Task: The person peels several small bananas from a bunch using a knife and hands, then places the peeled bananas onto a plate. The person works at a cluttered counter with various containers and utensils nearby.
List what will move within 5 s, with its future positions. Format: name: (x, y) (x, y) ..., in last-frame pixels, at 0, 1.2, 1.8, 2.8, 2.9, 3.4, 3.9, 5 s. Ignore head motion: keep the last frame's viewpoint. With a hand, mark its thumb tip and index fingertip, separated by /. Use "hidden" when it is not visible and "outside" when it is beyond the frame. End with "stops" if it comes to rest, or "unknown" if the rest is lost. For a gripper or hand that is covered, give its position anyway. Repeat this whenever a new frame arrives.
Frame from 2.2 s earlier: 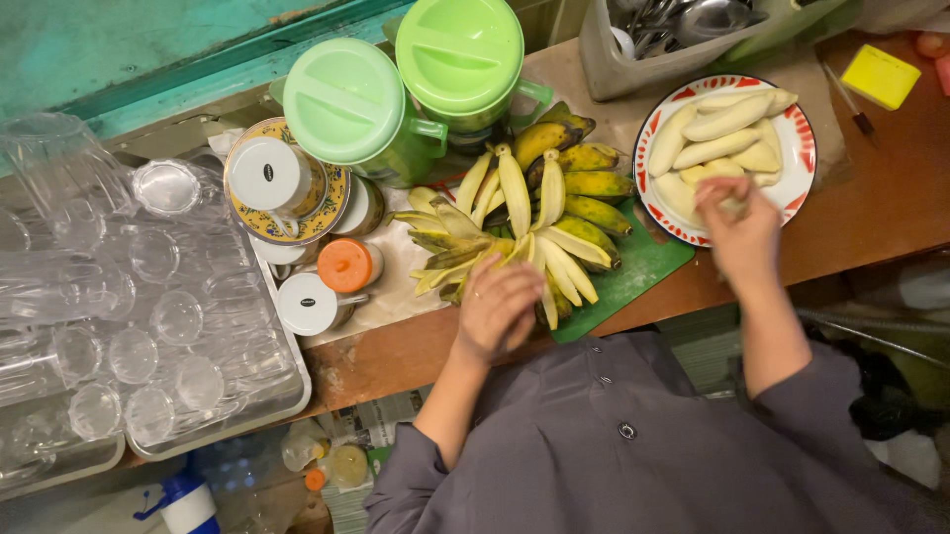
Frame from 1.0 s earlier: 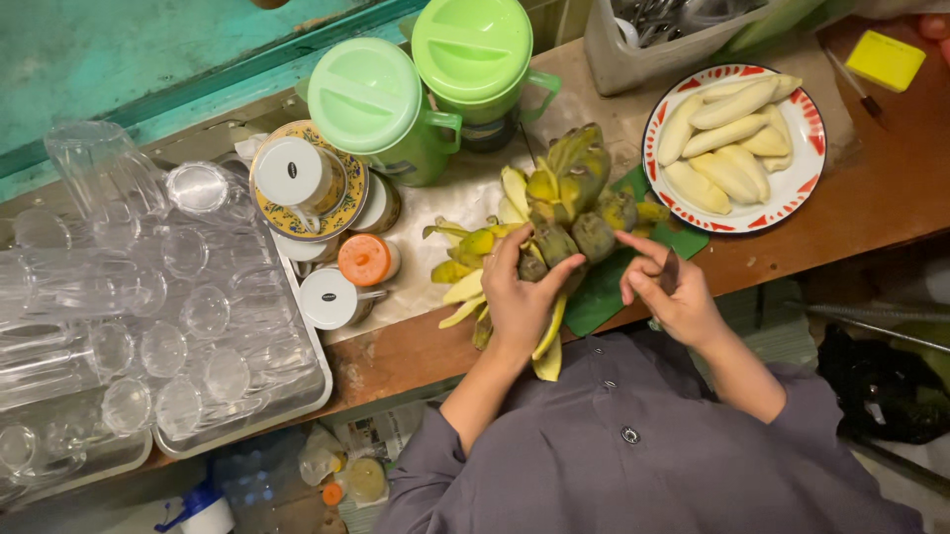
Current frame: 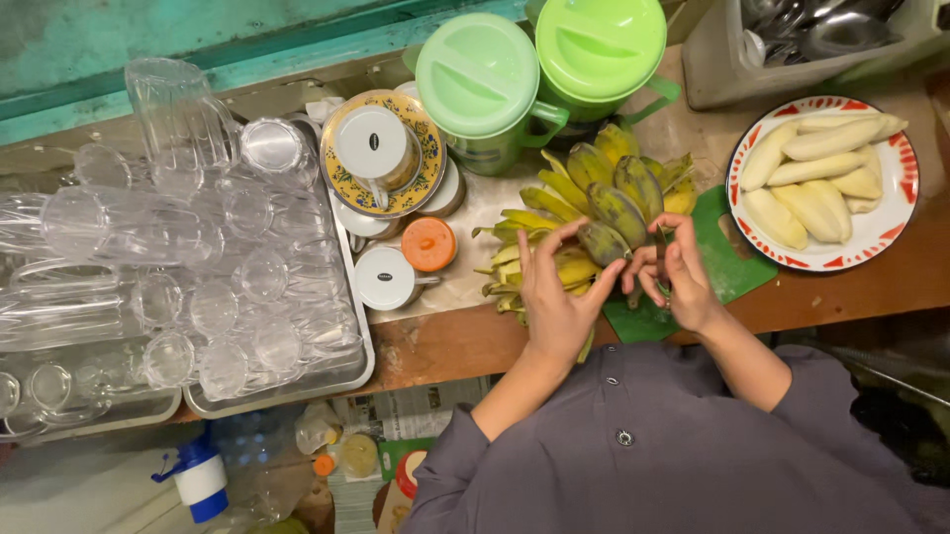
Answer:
bunch of small bananas: (591, 223) (627, 237) (632, 238) (625, 233) (619, 232) (619, 237) (624, 234) (617, 220)
knife with green patterned handle: (662, 267) (766, 280) (760, 289) (767, 259) (773, 247) (744, 239) (702, 227) (694, 170)
small banana: (601, 242) (664, 269) (669, 269) (676, 268) (668, 278) (664, 284) (680, 275) (595, 267)
left hand: (623, 264)/(575, 224) (661, 297)/(667, 244) (676, 298)/(662, 248) (678, 293)/(666, 241) (679, 299)/(664, 240) (675, 303)/(668, 255) (717, 310)/(673, 245) (601, 275)/(560, 264)
right hand: (676, 244)/(649, 230) (687, 305)/(672, 251) (669, 303)/(693, 276) (688, 293)/(691, 259) (703, 278)/(709, 259) (685, 280)/(692, 251) (661, 247)/(709, 234) (671, 193)/(692, 192)

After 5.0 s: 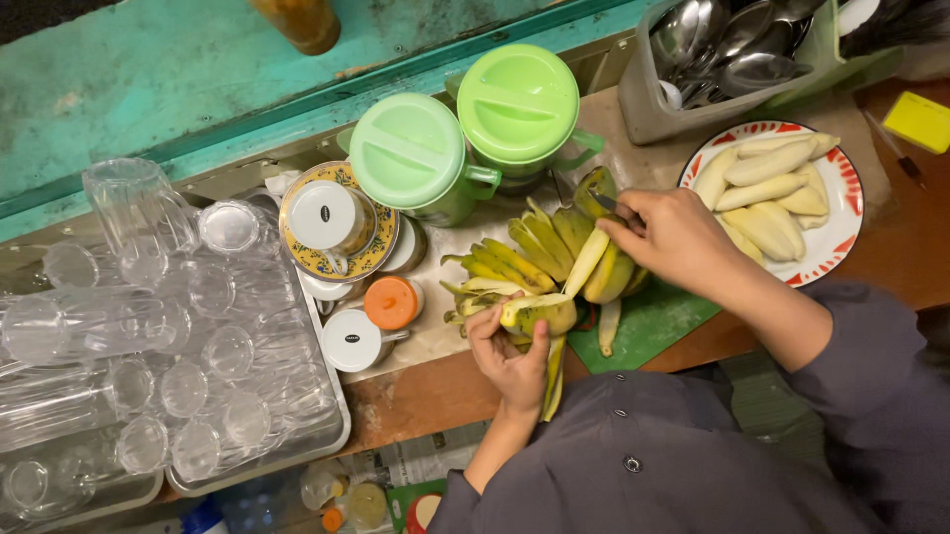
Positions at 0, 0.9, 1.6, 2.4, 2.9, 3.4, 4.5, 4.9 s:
bunch of small bananas: (557, 267) (530, 263) (539, 260) (536, 249) (534, 251) (535, 257) stops
knife with green patterned handle: (623, 212) (617, 277) (597, 294) hidden hidden hidden hidden hidden
small banana: (540, 314) (544, 295) (549, 298) (517, 274) (523, 282) (545, 299) (556, 291) (550, 298)
left hand: (547, 323)/(507, 315) (567, 327)/(533, 274) (560, 328)/(549, 271) (514, 288)/(509, 241) (518, 303)/(512, 253) (558, 314)/(544, 276) (551, 298)/(556, 268) (539, 312)/(549, 266)
right hand: (605, 236)/(625, 233) (580, 290)/(571, 248) (552, 306)/(557, 294) (593, 313)/(583, 314) (585, 323)/(570, 292) (555, 305)/(555, 289) (564, 305)/(564, 302) (558, 310)/(553, 302)

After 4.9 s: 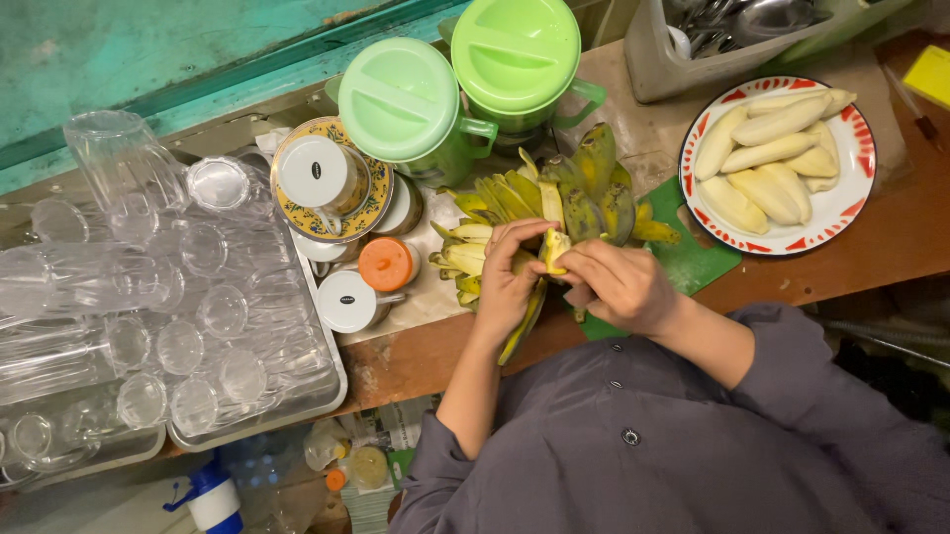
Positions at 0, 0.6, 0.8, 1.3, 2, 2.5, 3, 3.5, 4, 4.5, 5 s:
knife with green patterned handle: hidden (598, 299) (614, 295) hidden hidden hidden hidden hidden hidden (714, 223) (684, 270)
small banana: (554, 254) (548, 273) (530, 255) (530, 246) (542, 246) (554, 274) (589, 274) (840, 183) (848, 195) stops
left hand: (543, 267)/(554, 223) (547, 279)/(549, 243) (510, 243)/(524, 220) (504, 232)/(526, 213) (528, 236)/(539, 232) (478, 233)/(479, 230) (464, 243)/(462, 221) (460, 269)/(429, 237) (548, 315)/(520, 293) (537, 270)/(498, 237) (592, 229)/(542, 204)
right hand: (562, 265)/(558, 258) (562, 340)/(551, 297) (587, 351)/(555, 314) (612, 322)/(607, 313) (536, 266)/(546, 232) (544, 282)/(545, 257) (578, 292)/(588, 256) (826, 166)/(853, 174) (859, 149)/(874, 159) (728, 137)/(682, 170) (691, 203)/(631, 238)

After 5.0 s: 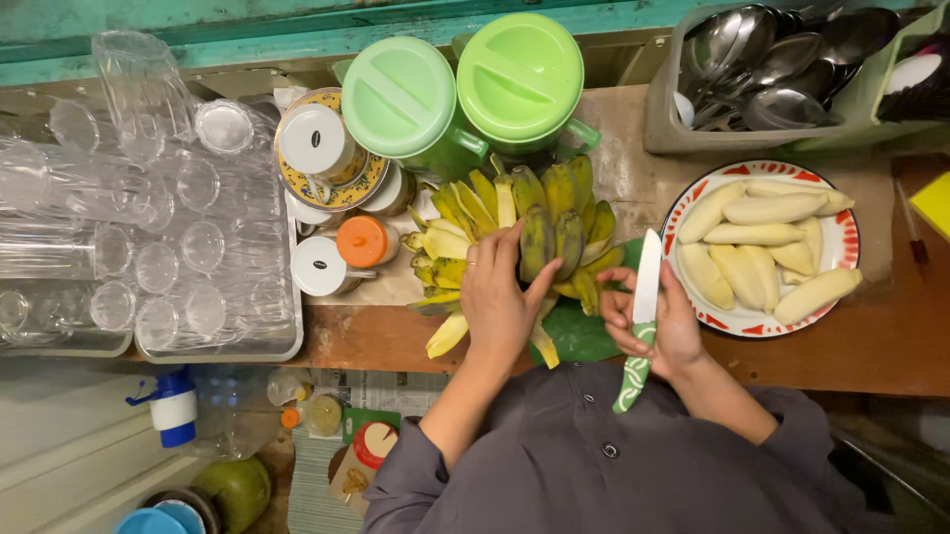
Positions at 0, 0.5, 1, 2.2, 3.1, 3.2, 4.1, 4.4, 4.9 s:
bunch of small bananas: (514, 237) (512, 245) (510, 245) (508, 253) (506, 257) (510, 260) (509, 249) stops
knife with green patterned handle: (641, 320) (591, 286) (586, 285) (604, 281) (609, 241) (609, 235) (648, 209) (583, 292) (610, 285)
small banana: (536, 245) (539, 276) (547, 282) (553, 285) (556, 295) (555, 292) (518, 294) (520, 301) (512, 307)
left hand: (559, 260)/(518, 223) (555, 291)/(535, 242) (563, 300)/(546, 257) (565, 302)/(540, 262) (565, 307)/(555, 264) (561, 308)/(550, 267) (547, 303)/(512, 262) (550, 305)/(518, 268) (530, 305)/(517, 275)
right hand: (666, 259)/(602, 276) (563, 288)/(549, 239) (571, 292)/(553, 252) (562, 297)/(548, 246) (574, 261)/(573, 268) (577, 253)/(578, 265) (605, 214)/(592, 212) (541, 293)/(534, 273) (530, 305)/(529, 295)

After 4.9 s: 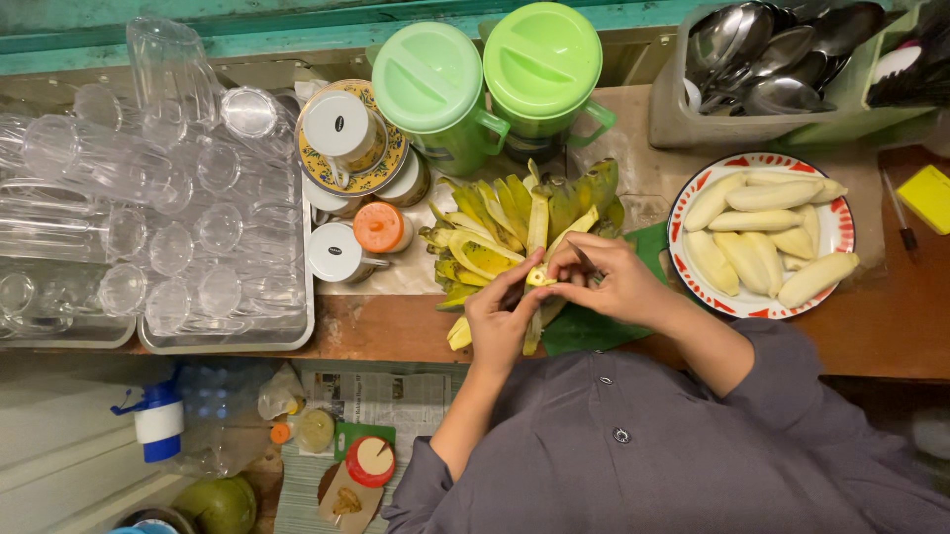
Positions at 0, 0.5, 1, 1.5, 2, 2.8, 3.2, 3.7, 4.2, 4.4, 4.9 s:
knife with green patterned handle: (626, 266) (648, 262) (668, 258) (654, 270) hidden hidden hidden hidden hidden hidden hidden
small banana: (539, 280) (529, 273) (525, 265) (535, 258) (545, 263) (545, 252) (546, 248) (550, 252) (542, 249) (543, 247) (535, 243)
left hand: (551, 286)/(537, 257) (533, 275)/(526, 252) (503, 258)/(503, 240) (517, 257)/(524, 235) (547, 269)/(542, 247) (546, 259)/(542, 235) (547, 250)/(543, 230) (547, 249)/(543, 233) (523, 230)/(525, 214) (523, 228)/(526, 211) (505, 227)/(513, 209)
right hand: (550, 286)/(549, 276) (544, 280)/(539, 276) (631, 256)/(624, 263) (596, 265)/(598, 240) (551, 270)/(558, 262) (548, 258)/(548, 256) (549, 253)/(551, 252) (553, 260)/(558, 262) (566, 321)/(564, 312) (589, 340)/(579, 324) (617, 350)/(613, 345)

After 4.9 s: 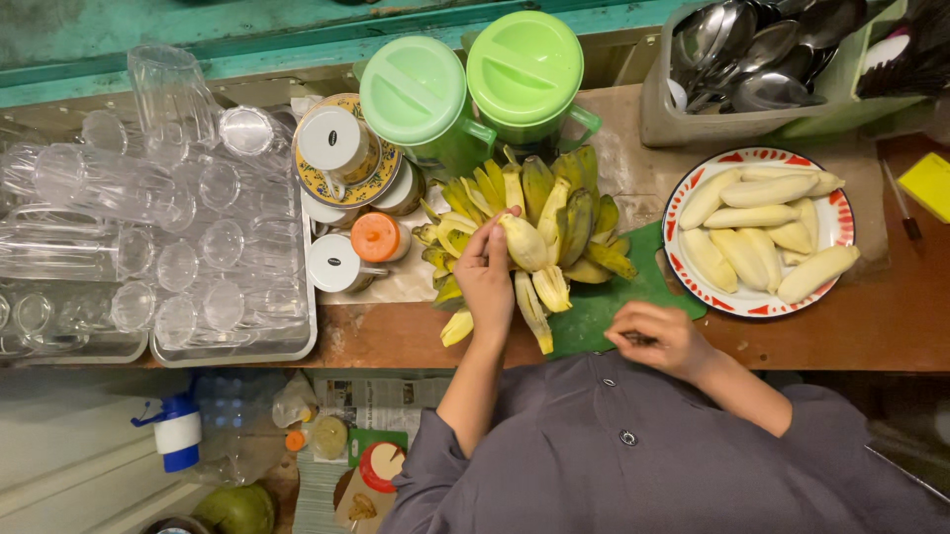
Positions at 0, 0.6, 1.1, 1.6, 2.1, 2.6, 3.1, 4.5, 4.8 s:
bunch of small bananas: (522, 225) (520, 239) (517, 236) (519, 231) (516, 231) (525, 222) (537, 219) (527, 245) (526, 244)
small banana: (524, 243) (531, 273) (527, 269) (526, 270) (551, 263) (806, 205) (711, 253) (707, 265) (707, 265)
left hand: (493, 229)/(501, 211) (516, 274)/(521, 251) (503, 259)/(510, 242) (496, 261)/(498, 242) (470, 274)/(466, 256) (467, 271)/(455, 245) (570, 291)/(582, 269) (586, 289)/(562, 248) (582, 291)/(564, 251)
right hand: (611, 347)/(607, 343) (530, 285)/(528, 252) (536, 283)/(532, 251) (524, 289)/(522, 252) (543, 284)/(551, 245) (777, 216)/(813, 200) (693, 267)/(727, 244) (622, 297)/(606, 260) (597, 301)/(582, 258)

